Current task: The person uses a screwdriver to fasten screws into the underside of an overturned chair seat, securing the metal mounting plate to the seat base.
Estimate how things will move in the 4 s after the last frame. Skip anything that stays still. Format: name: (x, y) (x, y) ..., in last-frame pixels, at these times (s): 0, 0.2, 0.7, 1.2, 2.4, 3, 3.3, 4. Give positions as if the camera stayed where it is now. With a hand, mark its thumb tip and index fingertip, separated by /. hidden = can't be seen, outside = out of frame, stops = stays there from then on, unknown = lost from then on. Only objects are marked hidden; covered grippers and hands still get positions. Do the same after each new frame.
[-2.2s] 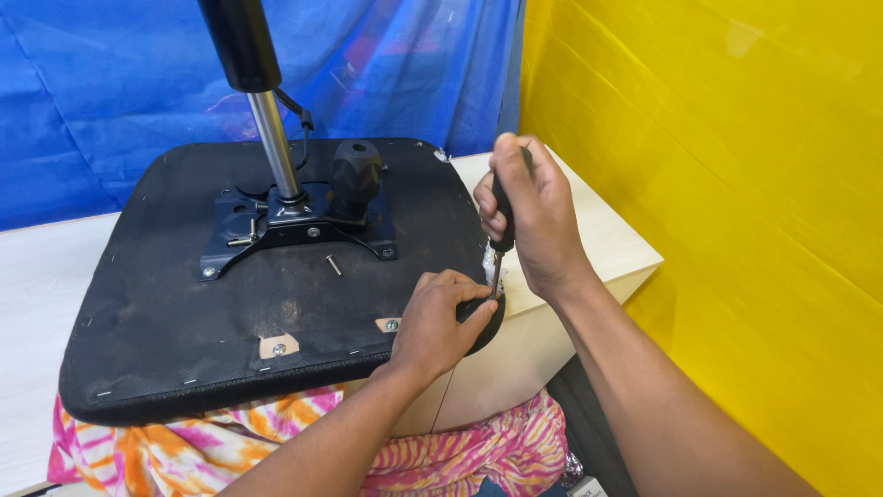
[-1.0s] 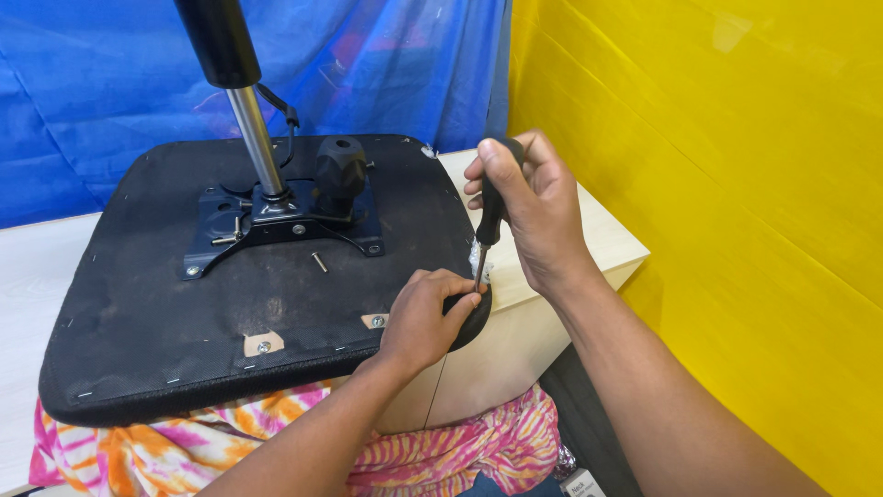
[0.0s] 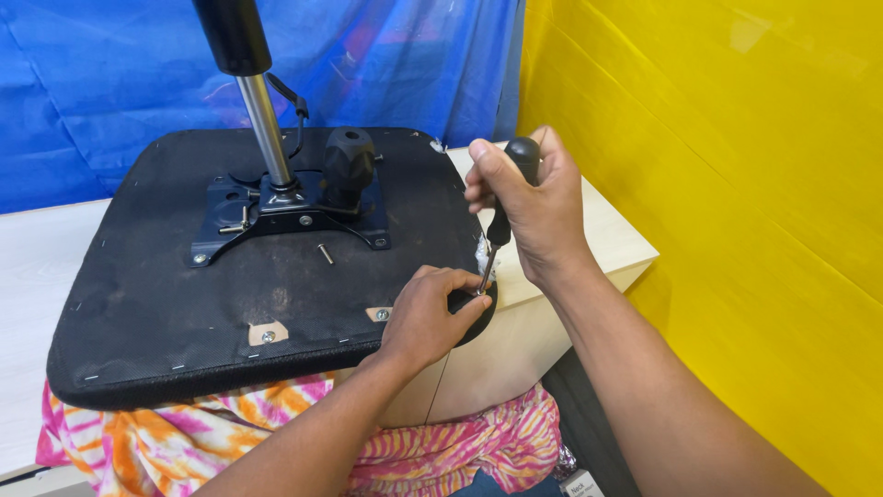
right hand: (481, 144)/(511, 158) (488, 135)/(500, 161) (524, 136)/(487, 158) (483, 146)/(490, 154) (518, 136)/(483, 158) (475, 153)/(500, 162) (482, 151)/(511, 173) (516, 144)/(485, 164)

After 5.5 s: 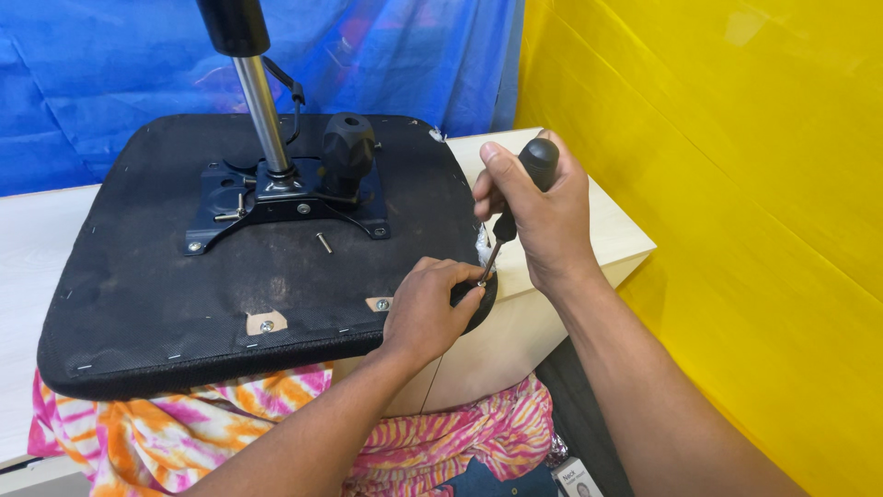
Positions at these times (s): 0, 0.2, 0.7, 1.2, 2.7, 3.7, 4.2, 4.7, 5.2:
black-handled screwdriver: (513, 210) (516, 211) (501, 209) (518, 209) (510, 206) (507, 212) (502, 213) (505, 223) (495, 221)
right hand: (489, 149)/(507, 166) (502, 138)/(503, 164) (502, 150)/(500, 162) (514, 142)/(485, 167) (488, 135)/(503, 160) (476, 150)/(502, 167) (526, 143)/(490, 167) (472, 160)/(488, 182) (486, 157)/(489, 172)

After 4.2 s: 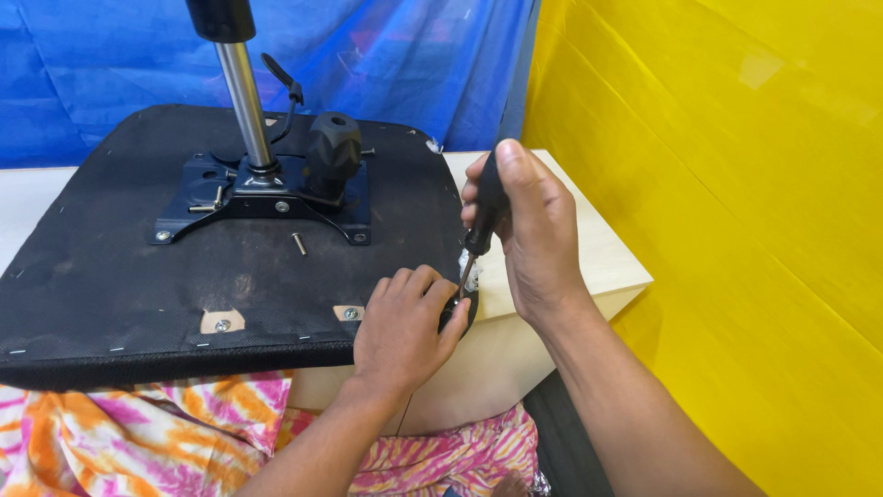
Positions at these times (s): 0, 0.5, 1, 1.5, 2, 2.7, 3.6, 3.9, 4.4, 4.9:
black-handled screwdriver: (483, 221) (484, 231) (474, 228) (486, 232) (482, 225) (462, 227) (481, 224) (474, 231) (486, 237) (467, 237)
right hand: (512, 149)/(475, 172) (453, 161)/(471, 187) (468, 160)/(474, 177) (462, 160)/(473, 188) (527, 148)/(463, 170) (463, 158)/(447, 186) (527, 151)/(462, 169) (476, 160)/(475, 178) (508, 151)/(480, 181) (454, 171)/(464, 184)

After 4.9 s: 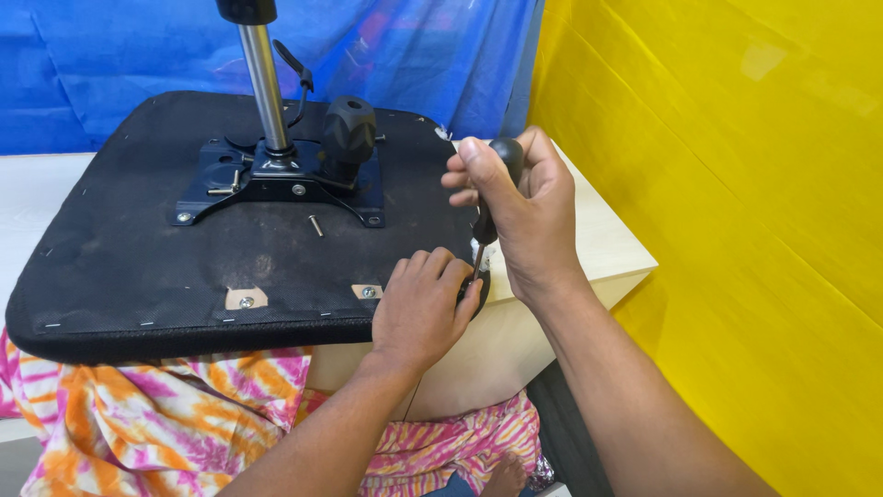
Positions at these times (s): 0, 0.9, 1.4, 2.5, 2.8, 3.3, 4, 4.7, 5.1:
black-handled screwdriver: (488, 211) (499, 210) (507, 214) (499, 206) (501, 213) (498, 207) (497, 211) (514, 215) (499, 210)
right hand: (478, 146)/(485, 161) (501, 141)/(499, 154) (553, 132)/(502, 157) (535, 125)/(484, 152) (498, 144)/(499, 159) (532, 131)/(490, 153) (534, 137)/(480, 157) (564, 131)/(504, 160) (497, 141)/(508, 156)

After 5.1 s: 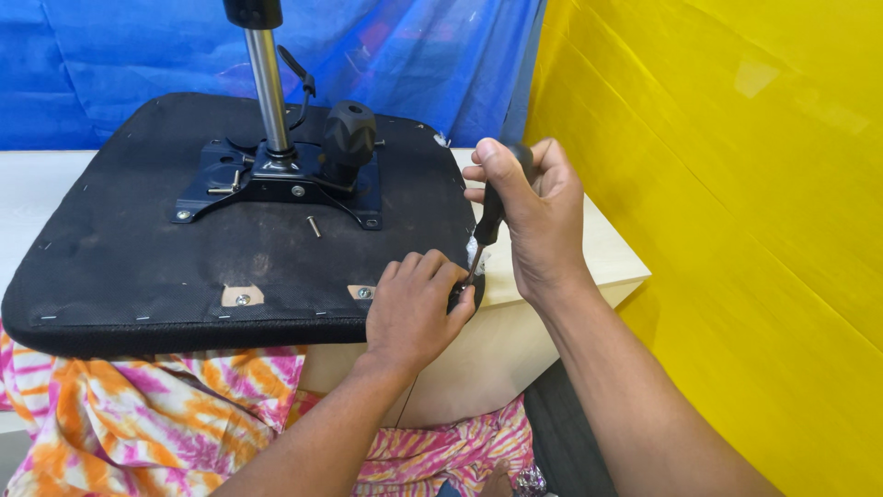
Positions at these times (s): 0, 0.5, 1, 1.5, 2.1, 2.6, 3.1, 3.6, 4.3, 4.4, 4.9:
black-handled screwdriver: (493, 213) (508, 215) (500, 207) (517, 219) (508, 220) (508, 207) (511, 210) (505, 212) (495, 215) (499, 214) (485, 216)
left hand: (470, 292)/(459, 280) (474, 291)/(457, 282) (480, 295)/(454, 282) (488, 305)/(452, 286) (484, 297)/(465, 283) (471, 282)/(465, 273) stops
right hand: (491, 145)/(503, 160) (493, 139)/(506, 176) (541, 134)/(493, 159) (505, 151)/(510, 174) (530, 144)/(503, 179) (547, 135)/(512, 161) (558, 143)/(510, 165) (507, 136)/(504, 168) (495, 141)/(492, 169) (514, 138)/(493, 173) (478, 160)/(486, 167)

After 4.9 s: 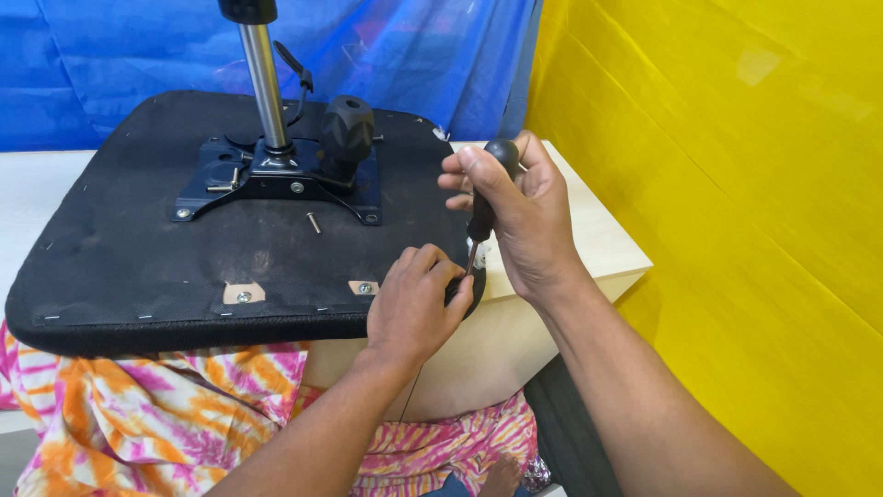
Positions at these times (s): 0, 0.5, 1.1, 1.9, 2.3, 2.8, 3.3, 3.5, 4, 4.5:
black-handled screwdriver: (484, 210) (492, 201) (485, 205) (494, 207) (492, 206) (493, 204) (498, 214) (489, 212) (498, 213) (500, 221)
right hand: (476, 153)/(484, 160) (535, 124)/(479, 155) (475, 132)/(472, 151) (526, 121)/(487, 154) (494, 142)/(507, 153) (542, 123)/(480, 152) (472, 150)/(501, 173) (519, 128)/(480, 162) (489, 150)/(497, 166) (464, 168)/(486, 195)

